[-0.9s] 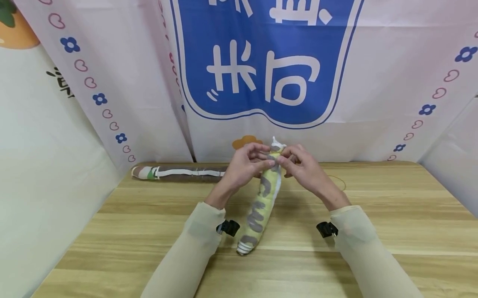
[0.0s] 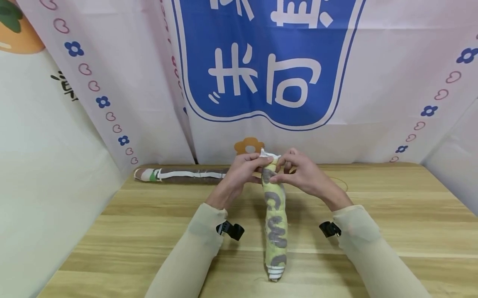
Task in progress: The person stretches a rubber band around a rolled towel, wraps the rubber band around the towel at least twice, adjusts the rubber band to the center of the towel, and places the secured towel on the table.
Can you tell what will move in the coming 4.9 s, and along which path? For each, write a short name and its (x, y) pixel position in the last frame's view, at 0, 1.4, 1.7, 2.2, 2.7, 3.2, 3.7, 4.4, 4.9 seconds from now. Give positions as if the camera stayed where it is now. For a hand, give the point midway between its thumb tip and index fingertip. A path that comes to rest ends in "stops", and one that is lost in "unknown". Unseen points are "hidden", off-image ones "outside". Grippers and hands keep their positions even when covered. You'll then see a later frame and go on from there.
rolled yellow and gray towel: (276, 213) (281, 200) (281, 200) (277, 204) (281, 200) (277, 201) (273, 194) (273, 201) (278, 200)
yellow rubber band: (274, 166) (274, 161) (275, 161) (272, 161) (267, 159) (270, 161) (274, 154) (270, 158) (269, 160)
left hand: (266, 160) (257, 152) (258, 152) (256, 155) (255, 153) (258, 151) (260, 151) (256, 153) (256, 153)
right hand: (268, 176) (264, 169) (264, 169) (262, 171) (262, 170) (260, 172) (264, 164) (262, 168) (262, 169)

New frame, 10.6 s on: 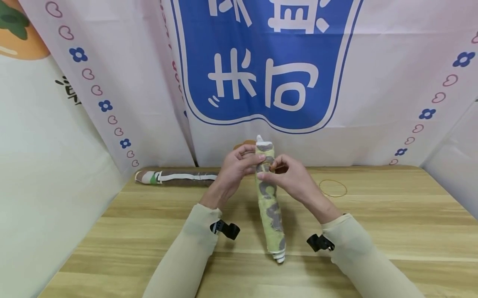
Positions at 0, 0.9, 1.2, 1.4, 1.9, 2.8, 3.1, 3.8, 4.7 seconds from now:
yellow rubber band: (272, 168) (269, 167) (275, 166) (272, 168) (265, 163) (270, 165) (265, 166) (268, 167) (262, 166)

